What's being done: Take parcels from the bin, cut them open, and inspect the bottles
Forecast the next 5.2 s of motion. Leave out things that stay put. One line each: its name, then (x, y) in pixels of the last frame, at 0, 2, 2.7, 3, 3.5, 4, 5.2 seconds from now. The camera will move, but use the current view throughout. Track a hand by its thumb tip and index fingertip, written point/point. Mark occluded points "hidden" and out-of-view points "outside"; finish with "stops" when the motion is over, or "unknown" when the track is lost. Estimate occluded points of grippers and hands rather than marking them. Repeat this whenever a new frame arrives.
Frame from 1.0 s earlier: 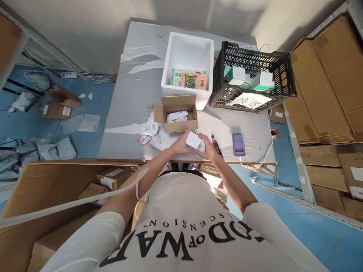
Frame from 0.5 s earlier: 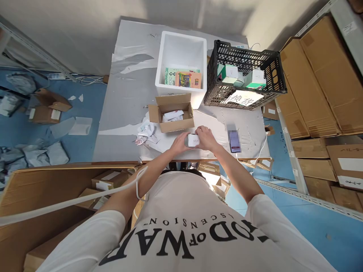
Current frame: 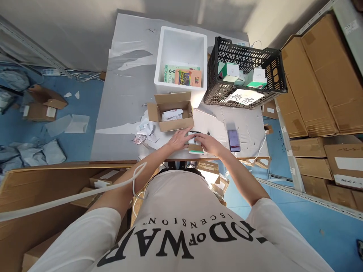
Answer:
green and white product box: (196, 145) (185, 135) (164, 159) stops
light blue bottle: hidden (202, 117) (188, 114) (187, 115) (196, 126) (194, 128) (200, 133)
left hand: (187, 144)/(195, 135) (187, 136)/(174, 115) (191, 139)/(180, 115) (192, 140)/(178, 116) (179, 138)/(191, 135) (195, 151)/(183, 138) (199, 158)/(187, 146)
right hand: (201, 144)/(194, 143) (220, 128)/(226, 111) (197, 130)/(182, 133) (205, 121)/(202, 119) (209, 105)/(204, 101) (216, 108)/(215, 99) (214, 114)/(211, 109)

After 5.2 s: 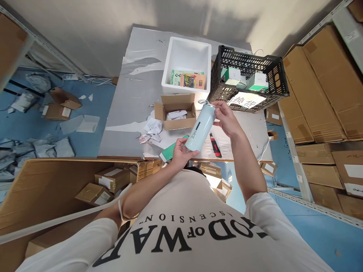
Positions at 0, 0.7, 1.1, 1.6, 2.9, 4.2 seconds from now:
green and white product box: (172, 150) (177, 145) (179, 140) (179, 138) (175, 139) (171, 143)
light blue bottle: (201, 128) (209, 132) (203, 139) (203, 138) (205, 140) (188, 133)
left hand: (200, 153)/(188, 141) (171, 158)/(163, 148) (172, 147)/(177, 139) (196, 141)/(197, 134) (178, 140)/(176, 133) (177, 149)/(170, 132)
right hand: (214, 109)/(212, 107) (222, 121)/(225, 117) (210, 131)/(213, 125) (203, 143)/(206, 138) (204, 143)/(207, 137) (198, 139)/(207, 130)

